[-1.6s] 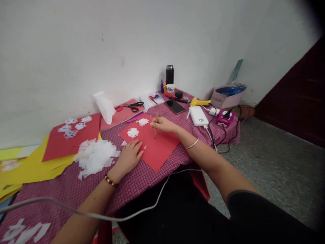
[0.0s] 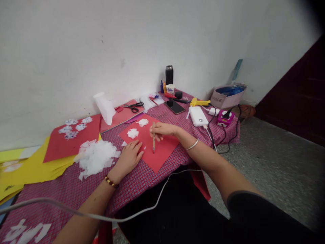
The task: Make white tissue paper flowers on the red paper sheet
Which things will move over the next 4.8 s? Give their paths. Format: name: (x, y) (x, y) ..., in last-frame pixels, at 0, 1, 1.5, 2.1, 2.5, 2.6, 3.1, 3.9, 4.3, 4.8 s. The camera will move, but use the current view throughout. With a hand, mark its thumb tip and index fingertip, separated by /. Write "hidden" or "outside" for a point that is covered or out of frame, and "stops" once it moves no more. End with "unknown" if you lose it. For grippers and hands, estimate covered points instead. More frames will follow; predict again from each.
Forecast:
wooden craft stick: (154, 138) (160, 117) (155, 122) (157, 119) (156, 120) (156, 120) (150, 125) (149, 126) (150, 127) (155, 127)
right hand: (148, 131)/(152, 138) (162, 113)/(160, 115) (154, 118)/(154, 120) (156, 115)/(156, 119) (156, 116)/(157, 119) (156, 115)/(157, 118) (150, 125)/(148, 126) (148, 126)/(147, 128) (150, 125)/(149, 127) (155, 122)/(155, 124)

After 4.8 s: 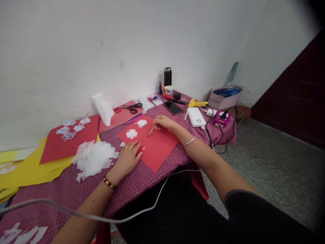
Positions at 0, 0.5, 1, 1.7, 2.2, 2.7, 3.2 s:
wooden craft stick: (153, 127) (160, 127) (165, 125) (172, 119) (154, 121) (156, 126) (155, 126)
left hand: (141, 153)/(141, 145) (141, 152)/(141, 145) (142, 152)/(141, 145) (141, 152)/(141, 145) (141, 152)/(141, 145) (141, 150)/(140, 142) (124, 144)/(124, 136)
right hand: (154, 123)/(154, 125) (160, 121)/(161, 123) (164, 120)/(164, 122) (170, 114)/(168, 112) (157, 113)/(155, 116) (157, 118)/(155, 121) (157, 116)/(156, 120)

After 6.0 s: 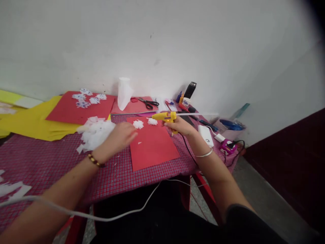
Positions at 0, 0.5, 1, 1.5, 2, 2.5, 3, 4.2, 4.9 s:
yellow hot glue gun: (166, 118) (160, 126) (166, 122) (172, 122) (171, 123) stops
left hand: (137, 134)/(136, 132) (155, 163)/(160, 158) (151, 159)/(156, 153) unknown
right hand: (163, 124)/(161, 124) (161, 131)/(162, 133) (165, 126)/(166, 130) (171, 124)/(170, 126) (169, 127)/(169, 126) (169, 128)/(169, 129) (169, 129)/(171, 130) (169, 128)/(169, 128) (168, 128)/(168, 127)

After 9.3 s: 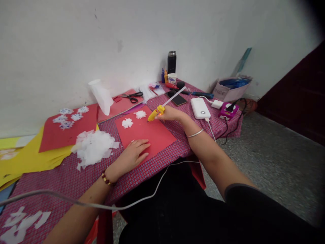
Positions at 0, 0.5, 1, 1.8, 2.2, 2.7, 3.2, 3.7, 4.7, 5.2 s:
yellow hot glue gun: (156, 113) (157, 113) (157, 111) (156, 112) (156, 112) (156, 113) (159, 112) (159, 112) (198, 91) (198, 93)
left hand: (148, 153)/(151, 146) (148, 153)/(151, 146) (147, 153)/(151, 146) (148, 154)/(151, 146) (147, 153)/(151, 146) (148, 154)/(151, 146) (148, 154)/(151, 146) (147, 153)/(151, 146) (145, 156)/(150, 147) (143, 158)/(149, 147)
right hand: (156, 118)/(157, 117) (157, 120)/(158, 118) (156, 117)/(157, 116) (155, 118)/(157, 117) (155, 118)/(156, 116) (155, 119)/(156, 117) (158, 117)/(159, 117) (158, 118)/(161, 119) (197, 98)/(200, 89) (198, 97)/(201, 90)

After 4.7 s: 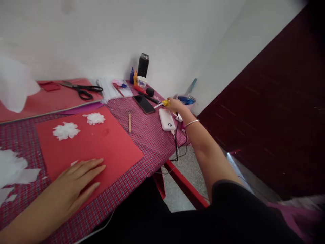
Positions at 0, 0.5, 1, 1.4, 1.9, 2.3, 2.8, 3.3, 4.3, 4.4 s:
wooden craft stick: (129, 122) (129, 122) (129, 122) (129, 124) (115, 119) (123, 116) (113, 123) (116, 121) (111, 119) (112, 119)
small white tissue square: (28, 176) (28, 176) (28, 176) (28, 176) (28, 176) (28, 176) (28, 176) (32, 173) (83, 132) (84, 132)
left hand: (96, 184)/(105, 168) (91, 186)/(104, 169) (85, 184)/(97, 174) (81, 173)/(96, 168) (103, 183)/(109, 177) (97, 185)/(110, 177) (69, 198)/(84, 192) (22, 184)/(34, 181) (84, 128)/(78, 134) (85, 128)/(80, 133)
right hand: (164, 109)/(167, 101) (165, 108)/(168, 102) (128, 118)/(127, 119) (132, 119)/(132, 121) (111, 116)/(111, 121) (115, 117)/(114, 121) (110, 124)/(109, 127) (112, 121)/(112, 124) (108, 117)/(106, 120) (108, 117)/(106, 120)

